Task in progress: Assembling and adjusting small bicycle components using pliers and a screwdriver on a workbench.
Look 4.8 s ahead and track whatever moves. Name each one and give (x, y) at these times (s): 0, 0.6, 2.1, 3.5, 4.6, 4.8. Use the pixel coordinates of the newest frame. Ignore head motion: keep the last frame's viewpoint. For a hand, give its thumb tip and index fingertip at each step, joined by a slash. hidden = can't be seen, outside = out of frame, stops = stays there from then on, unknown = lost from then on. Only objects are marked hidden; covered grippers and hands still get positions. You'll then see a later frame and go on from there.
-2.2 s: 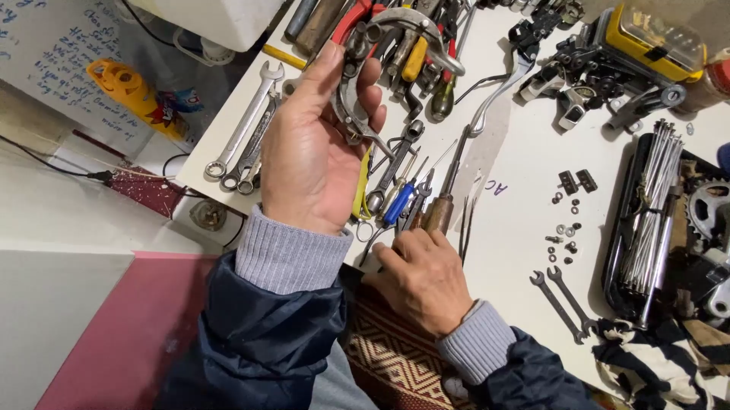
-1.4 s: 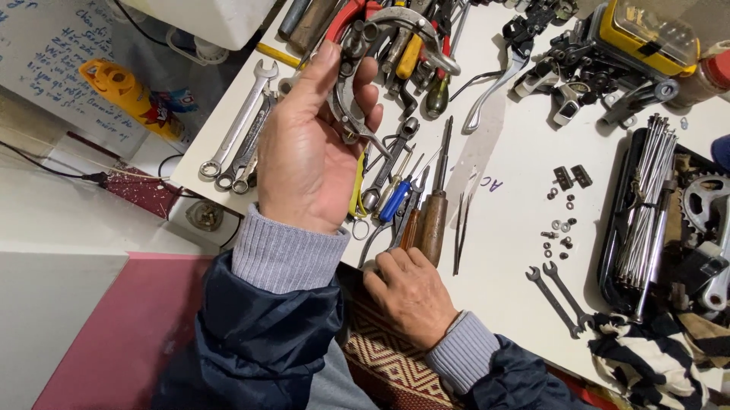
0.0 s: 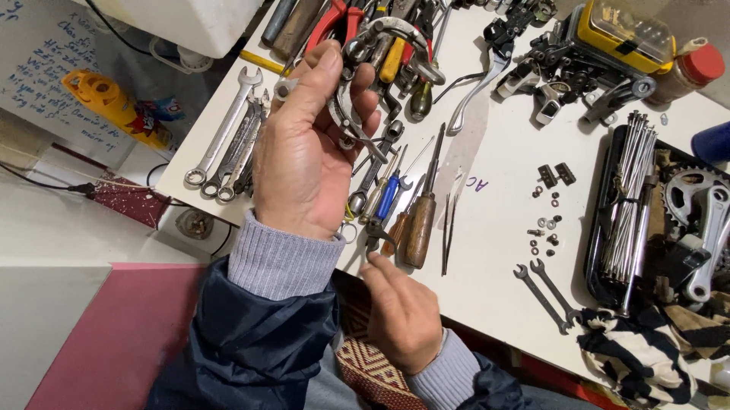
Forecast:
silver brake caliper arms: (360, 57) (446, 97) (577, 228) (572, 193) (573, 198) (583, 199)
dark slip-joint pliers: (378, 241) (555, 223) (625, 287) (654, 287) (642, 281) (641, 279)
left hand: (332, 62)/(335, 50) (418, 88)/(436, 82) (600, 173)/(627, 156) (568, 169)/(604, 184) (574, 173)/(609, 191) (602, 175)/(608, 198)
right hand: (373, 279)/(369, 265) (627, 246)/(632, 233) (602, 290)/(579, 297) (655, 287)/(643, 341) (638, 290)/(614, 324) (625, 288)/(608, 314)

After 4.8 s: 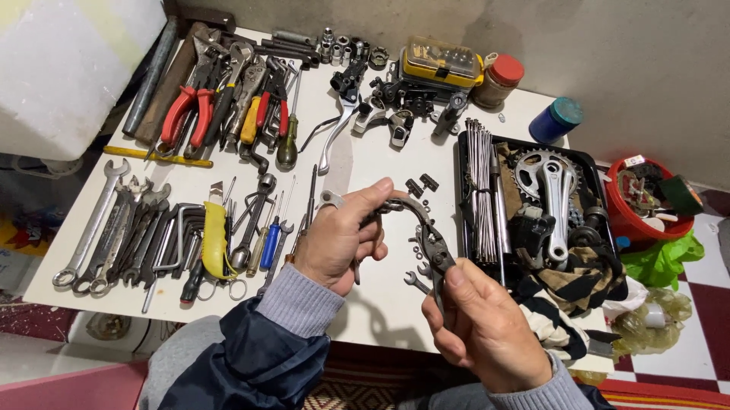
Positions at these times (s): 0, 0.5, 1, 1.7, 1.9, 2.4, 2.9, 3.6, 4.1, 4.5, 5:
silver brake caliper arms: (388, 205) (396, 207) (398, 209) (404, 210) (400, 210) (381, 200) (391, 209) (391, 208) (387, 208) (385, 209) (375, 205)
dark slip-joint pliers: (439, 257) (436, 257) (440, 258) (452, 255) (453, 257) (412, 284) (405, 286) (411, 286) (413, 287) (416, 285) (423, 283)
left hand: (388, 183)/(411, 199) (394, 189)/(405, 207) (393, 188)/(403, 207) (389, 192)/(414, 203) (383, 189)/(412, 206) (360, 173)/(397, 176) (376, 179)/(416, 186) (363, 176)/(416, 188) (342, 171)/(412, 185) (365, 173)/(411, 183) (404, 203)/(387, 171)
right hand: (450, 267)/(448, 294) (442, 266)/(422, 292) (448, 265)/(428, 292) (455, 267)/(425, 269) (455, 271)/(425, 272) (416, 301)/(384, 300) (413, 300)/(379, 303) (418, 295)/(394, 308) (422, 300)/(398, 310) (427, 299)/(401, 310) (426, 293)/(404, 291)

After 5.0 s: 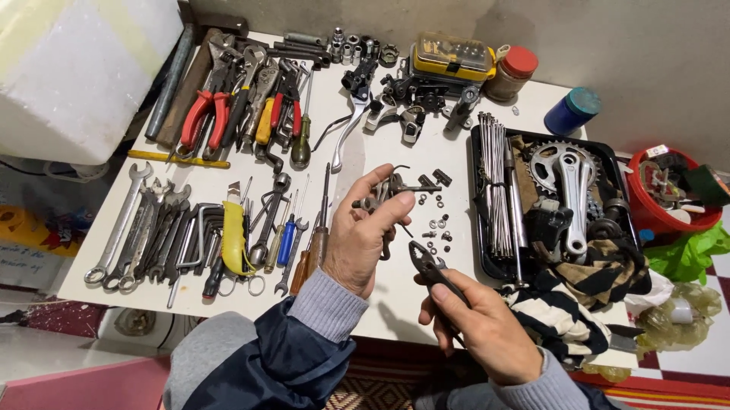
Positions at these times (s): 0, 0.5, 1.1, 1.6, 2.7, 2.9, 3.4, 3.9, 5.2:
silver brake caliper arms: (382, 199) (389, 195) (393, 203) (418, 223) (442, 232) (439, 233) (433, 229) (435, 229) (423, 227)
dark slip-joint pliers: (432, 277) (399, 283) (390, 284) (419, 283) stops
brake pivot bolt: (417, 189) (417, 185) (420, 191) (445, 216) (460, 222) stops
curved wire brake spring: (399, 182) (397, 188) (400, 191) (427, 214) (449, 219) (445, 221) (443, 222) (444, 223) (451, 226)
left hand: (410, 197)/(394, 166) (409, 219)/(387, 166) (415, 228)/(391, 168) (431, 255)/(417, 189) (420, 236)/(432, 206) (435, 232)/(431, 208) (438, 232)/(433, 213) (443, 230)/(438, 213) (434, 220)/(426, 202)
right hand: (435, 287)/(414, 285) (407, 299)/(412, 287) (401, 299)/(402, 274) (462, 237)/(471, 212) (472, 221)/(462, 219) (470, 223)/(459, 221) (465, 224)/(454, 221) (468, 227)/(458, 226) (478, 228)/(468, 224)

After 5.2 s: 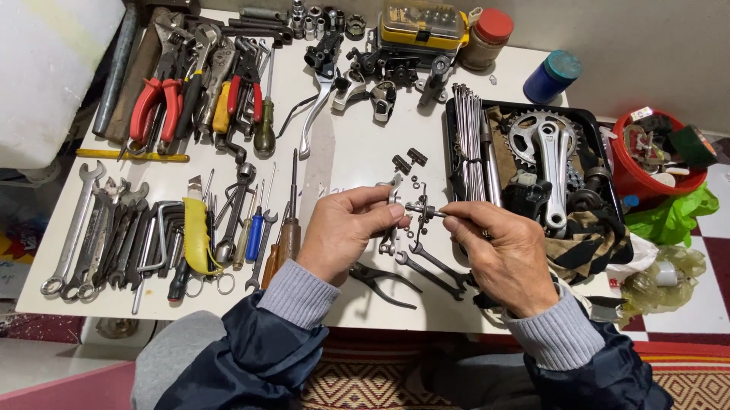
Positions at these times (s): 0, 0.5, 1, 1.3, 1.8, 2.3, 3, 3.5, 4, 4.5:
silver brake caliper arms: (390, 219) (371, 195) (375, 198) (374, 199) (372, 199) (360, 160) (359, 151) (354, 167) stops
brake pivot bolt: (427, 211) (440, 203) (446, 205) (445, 205) (447, 209) (453, 199) (439, 197) (430, 200) (401, 212) (401, 211)
curved wire brake spring: (422, 214) (438, 215) (440, 218) (442, 218) (442, 219) (446, 208) (434, 206) (425, 208) (399, 223) (401, 202)
left hand: (404, 209)/(397, 189) (374, 225)/(379, 218) (379, 226)/(383, 226) (378, 227)/(381, 226) (376, 230)/(379, 229) (359, 185)/(362, 187) (360, 170)/(360, 170) (406, 175)/(402, 178) (413, 239)/(406, 227) (403, 234)/(397, 229)
right hand: (451, 215)/(440, 211) (468, 209)/(457, 205) (470, 210)/(460, 208) (471, 209)/(461, 207) (472, 213)/(462, 211) (476, 205)/(466, 200) (463, 207)/(459, 198) (455, 208)/(446, 204) (425, 216)/(413, 211) (421, 221)/(413, 216)

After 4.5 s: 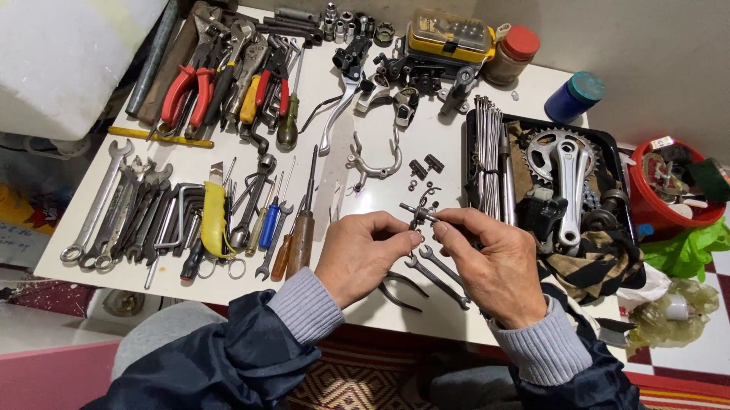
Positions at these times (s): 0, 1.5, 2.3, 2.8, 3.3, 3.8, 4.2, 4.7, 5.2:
brake pivot bolt: (420, 213) (441, 215) (441, 220) (441, 223) (442, 224) (441, 223) (444, 222) (447, 216) (446, 214)
curved wire brake spring: (421, 205) (395, 208) hidden hidden hidden hidden hidden hidden (399, 214)
small metal washer: hidden hidden hidden hidden hidden hidden (433, 217) (421, 211) (403, 210)
left hand: (419, 237)/(413, 232) (374, 231)/(373, 233) (439, 228)/(439, 206) (439, 229)/(439, 209) (435, 229)/(439, 213) (436, 230)/(440, 212) (429, 223)/(435, 209) (415, 210)/(417, 196) (374, 215)/(376, 215)
right hand: (439, 225)/(432, 219) (462, 226)/(452, 221) (459, 230)/(448, 223) (458, 233)/(448, 226) (460, 233)/(450, 225) (459, 233)/(449, 224) (465, 231)/(455, 226) stops

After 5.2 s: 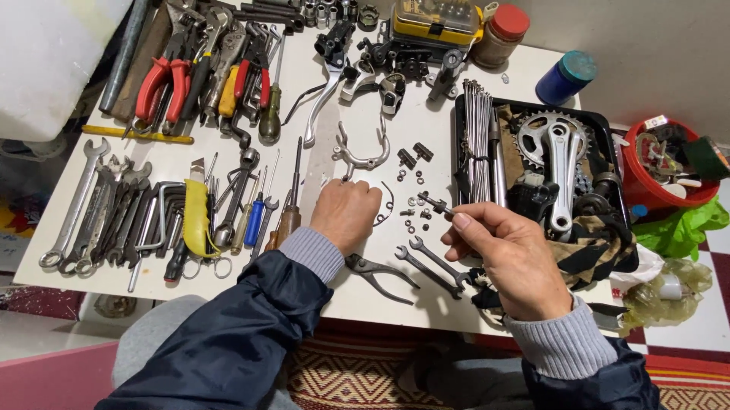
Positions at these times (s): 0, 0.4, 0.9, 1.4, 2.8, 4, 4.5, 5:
brake pivot bolt: (437, 205) (440, 208) (449, 211) (456, 236) (450, 232) (391, 271) (400, 269) (403, 273)
small metal washer: (392, 202) (378, 201) (364, 200) stops
dark metal block: (607, 317) (607, 317) (607, 317) (607, 317) (641, 317) (458, 285) (452, 283) (427, 287)
left hand: (366, 207)/(368, 208) (357, 206)/(360, 208) (442, 237)/(435, 234) (468, 253)/(470, 254) (456, 246)/(456, 250) (384, 284)/(378, 282) (396, 287)/(394, 283) (399, 289)/(394, 284)
right hand: (459, 218)/(448, 215) (459, 220)/(453, 213) (469, 225)/(459, 216) (484, 264)/(482, 248) (647, 324)/(664, 324) (436, 277)/(455, 268) (437, 276)/(448, 267) (420, 279)/(424, 276)

